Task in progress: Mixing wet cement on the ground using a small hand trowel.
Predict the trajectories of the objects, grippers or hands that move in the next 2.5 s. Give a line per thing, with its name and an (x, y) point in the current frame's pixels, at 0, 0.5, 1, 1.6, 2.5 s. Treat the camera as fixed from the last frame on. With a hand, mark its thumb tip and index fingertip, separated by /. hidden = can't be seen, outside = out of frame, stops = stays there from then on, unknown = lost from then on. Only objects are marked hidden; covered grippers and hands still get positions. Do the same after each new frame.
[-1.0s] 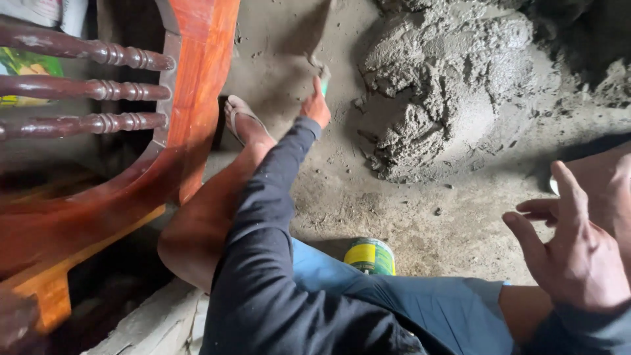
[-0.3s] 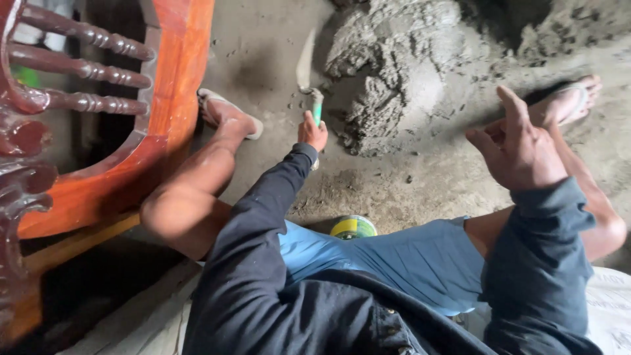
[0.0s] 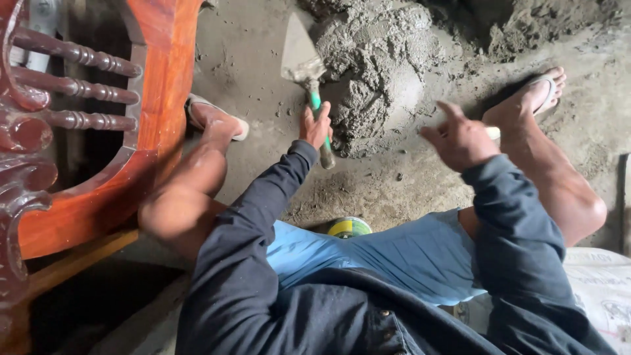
small hand trowel with green handle: (310, 82) (386, 106) (457, 117) (400, 102) (346, 189)
left hand: (328, 104)/(324, 110) (357, 160)/(349, 166) (284, 98)/(265, 119) (300, 114)/(284, 125) (267, 108)/(247, 122)
right hand: (420, 132)/(435, 107) (373, 132)/(377, 148) (441, 141)/(447, 139) (416, 131)/(411, 123) (372, 198)/(382, 202)

